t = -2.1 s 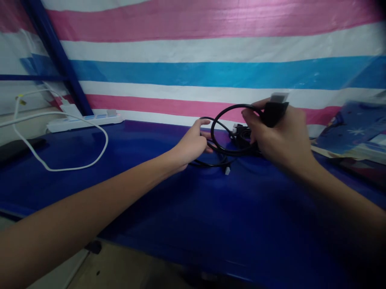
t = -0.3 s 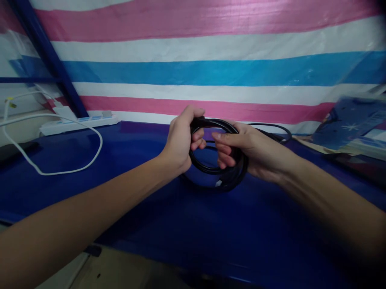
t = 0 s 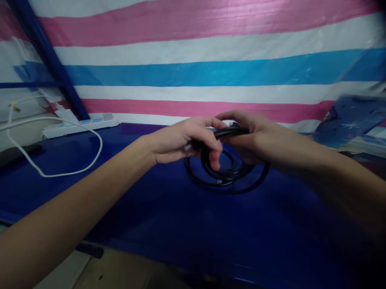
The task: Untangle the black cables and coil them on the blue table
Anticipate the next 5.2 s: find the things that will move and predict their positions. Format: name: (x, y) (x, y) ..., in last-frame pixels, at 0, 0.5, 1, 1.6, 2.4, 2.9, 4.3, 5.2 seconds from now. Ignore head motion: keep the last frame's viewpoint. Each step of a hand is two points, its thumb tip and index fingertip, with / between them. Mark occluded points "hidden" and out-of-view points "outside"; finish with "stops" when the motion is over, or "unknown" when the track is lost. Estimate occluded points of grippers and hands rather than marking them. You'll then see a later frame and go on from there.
black HDMI cable: (224, 165) (213, 147) (210, 152) (208, 148) (207, 139) (203, 118) (219, 148) (217, 161)
left hand: (223, 144)/(233, 136) (209, 130)/(210, 116) (217, 138)/(210, 131) (213, 103)/(196, 124) (202, 108)/(184, 113) (176, 90)/(164, 108) (228, 137)/(203, 142) (236, 162)/(209, 152)
right hand: (217, 144)/(211, 129) (215, 126)/(224, 124) (218, 117)/(221, 137) (223, 110)/(217, 122) (226, 105)/(222, 119) (183, 153)/(185, 123) (220, 134)/(231, 142) (220, 131)/(220, 132)

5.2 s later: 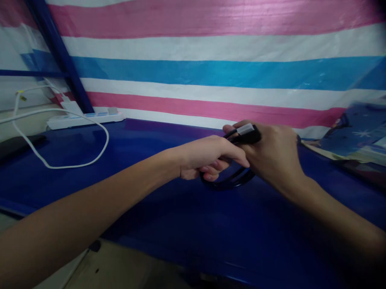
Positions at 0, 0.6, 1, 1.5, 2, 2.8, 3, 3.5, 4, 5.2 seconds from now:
black HDMI cable: (229, 162) (262, 124) (251, 127) (234, 130) (279, 134) (234, 142) (232, 146) (233, 146) (234, 145) (231, 136)
left hand: (252, 164)/(224, 153) (250, 111)/(227, 115) (269, 186)/(259, 162) (231, 128)/(226, 144) (232, 132)/(199, 145) (233, 158)/(207, 154) (232, 167)/(204, 163) (231, 173)/(204, 166) (234, 174)/(205, 166) (219, 110)/(200, 143)
right hand: (233, 132)/(232, 132) (260, 113)/(264, 112) unknown

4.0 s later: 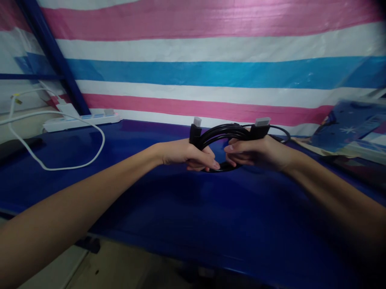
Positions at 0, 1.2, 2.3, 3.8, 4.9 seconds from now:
black HDMI cable: (223, 144) (221, 135) (214, 142) (215, 147) (214, 149)
left hand: (223, 170)/(196, 164) (210, 111)/(193, 143) (214, 118)/(195, 141) (224, 147)/(198, 149) (215, 147)/(196, 149)
right hand: (224, 150)/(252, 155) (218, 134)/(240, 148) (226, 117)/(235, 140) (213, 142)/(230, 155) (214, 152)/(236, 162)

